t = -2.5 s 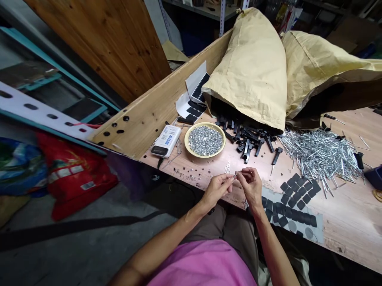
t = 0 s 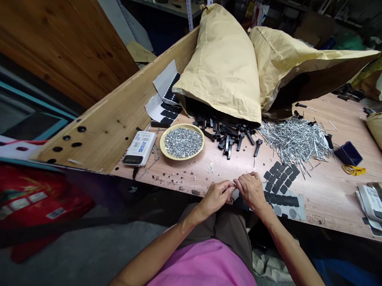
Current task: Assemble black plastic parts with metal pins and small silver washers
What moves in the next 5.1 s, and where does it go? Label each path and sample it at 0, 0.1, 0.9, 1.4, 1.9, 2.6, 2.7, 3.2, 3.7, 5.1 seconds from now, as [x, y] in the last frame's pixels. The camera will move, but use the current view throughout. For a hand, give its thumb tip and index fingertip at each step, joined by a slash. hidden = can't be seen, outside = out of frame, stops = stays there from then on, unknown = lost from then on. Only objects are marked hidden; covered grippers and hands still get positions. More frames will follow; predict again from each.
black plastic part with metal pin: [232, 185] [232, 185] [244, 217] [254, 222] [250, 226] [244, 232] [249, 234] [241, 242] [242, 227] hidden
left hand: [238, 187]/[233, 195] [239, 186]/[236, 192] [251, 209]/[250, 211] [232, 191]/[237, 188] [227, 186]/[232, 182] [226, 184]/[230, 180] [226, 184]/[230, 180] [226, 183]/[229, 179] [226, 184]/[230, 180] [231, 185]/[236, 181]
right hand: [234, 179]/[236, 187] [236, 177]/[238, 186] [246, 218]/[239, 216] [255, 223]/[247, 226] unknown

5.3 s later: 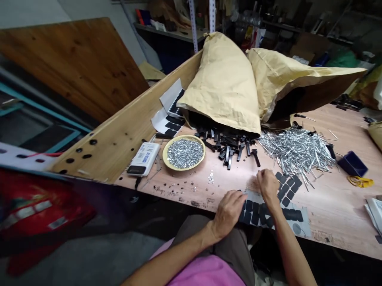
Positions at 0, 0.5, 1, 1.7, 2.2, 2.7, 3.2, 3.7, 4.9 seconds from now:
black plastic part with metal pin: [257, 160] [228, 206] [220, 197] [211, 186] [216, 189] [221, 196] [228, 195] [236, 194] [249, 204]
left hand: [240, 201]/[248, 195] [220, 213]/[228, 205] [201, 191]/[205, 185] [213, 187]/[218, 182] [220, 191]/[224, 183] [224, 198]/[232, 192] [230, 198]/[235, 192] [240, 199]/[242, 195] unknown
right hand: [258, 174]/[257, 178] [223, 206]/[229, 214] [215, 172]/[212, 174] [215, 178]/[221, 176] [225, 187]/[224, 186] [230, 189]/[225, 189] [235, 190]/[228, 190] [242, 193]/[237, 193] [253, 204]/[248, 200]

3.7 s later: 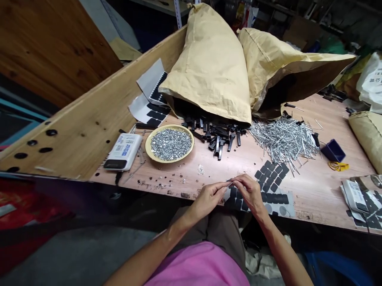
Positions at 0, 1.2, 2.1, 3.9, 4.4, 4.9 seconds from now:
black plastic part with metal pin: [227, 184] [242, 193] [235, 182] [253, 219] [245, 226] [236, 241]
right hand: [234, 182]/[229, 183] [245, 192]/[239, 189] [240, 178]/[237, 182] [248, 221]/[242, 224] [241, 218]/[236, 224] [235, 219]/[234, 224]

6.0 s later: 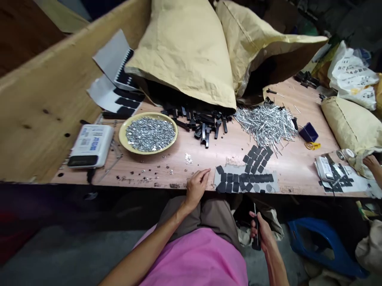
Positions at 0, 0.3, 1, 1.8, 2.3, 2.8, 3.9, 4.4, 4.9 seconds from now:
bunch of black plastic parts: hidden hidden [203, 128] [203, 140] [197, 140] [195, 138] [217, 136] [219, 144] [226, 148]
left hand: [207, 173]/[211, 171] [207, 172]/[212, 169] [208, 136]/[206, 138] [212, 139]/[216, 141] [208, 138]/[210, 139] [207, 139]/[206, 135] [229, 141]/[227, 138] [225, 142]/[224, 139] [230, 151]/[227, 142]

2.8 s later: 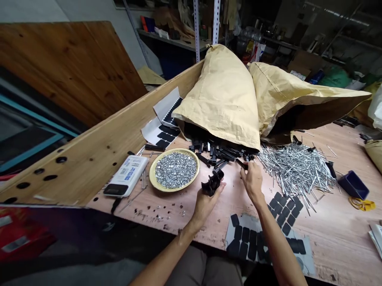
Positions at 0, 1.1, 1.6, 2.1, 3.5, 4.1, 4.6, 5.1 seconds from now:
bunch of black plastic parts: [213, 183] [235, 185] [237, 191] [243, 198] [240, 189] [249, 198] [250, 198] [249, 190]
silver metal pin: hidden hidden hidden hidden hidden [265, 193] [261, 188] [262, 181]
left hand: [224, 186]/[224, 179] [248, 197]/[246, 188] [243, 191]/[242, 185] [248, 203]/[245, 189] [247, 195]/[246, 186] [249, 204]/[250, 200] [249, 204]/[249, 202] [251, 198]/[251, 189]
right hand: [241, 169]/[240, 166] [242, 201]/[238, 190] [281, 189]/[282, 189] [283, 191]/[290, 175] [280, 189]/[279, 179] [277, 192]/[277, 188] [274, 184]/[270, 179] [273, 178]/[273, 178]

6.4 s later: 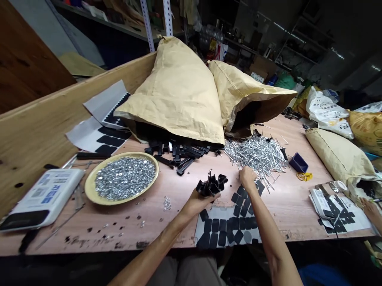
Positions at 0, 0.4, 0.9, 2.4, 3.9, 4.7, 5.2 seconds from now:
bunch of black plastic parts: [211, 185] [207, 179] [220, 187] [226, 184] [231, 170] [230, 169] [237, 168]
left hand: [221, 190]/[219, 184] [219, 189]/[217, 186] [224, 199]/[224, 194] [225, 197]/[229, 190] [230, 170]/[230, 171] [233, 169]/[232, 163] [239, 172]/[234, 165]
right hand: [243, 171]/[243, 171] [246, 171]/[244, 170] [236, 176]/[234, 180] [233, 171]/[233, 173] [233, 168]/[230, 165] [227, 167]/[226, 163] [230, 169]/[234, 163]

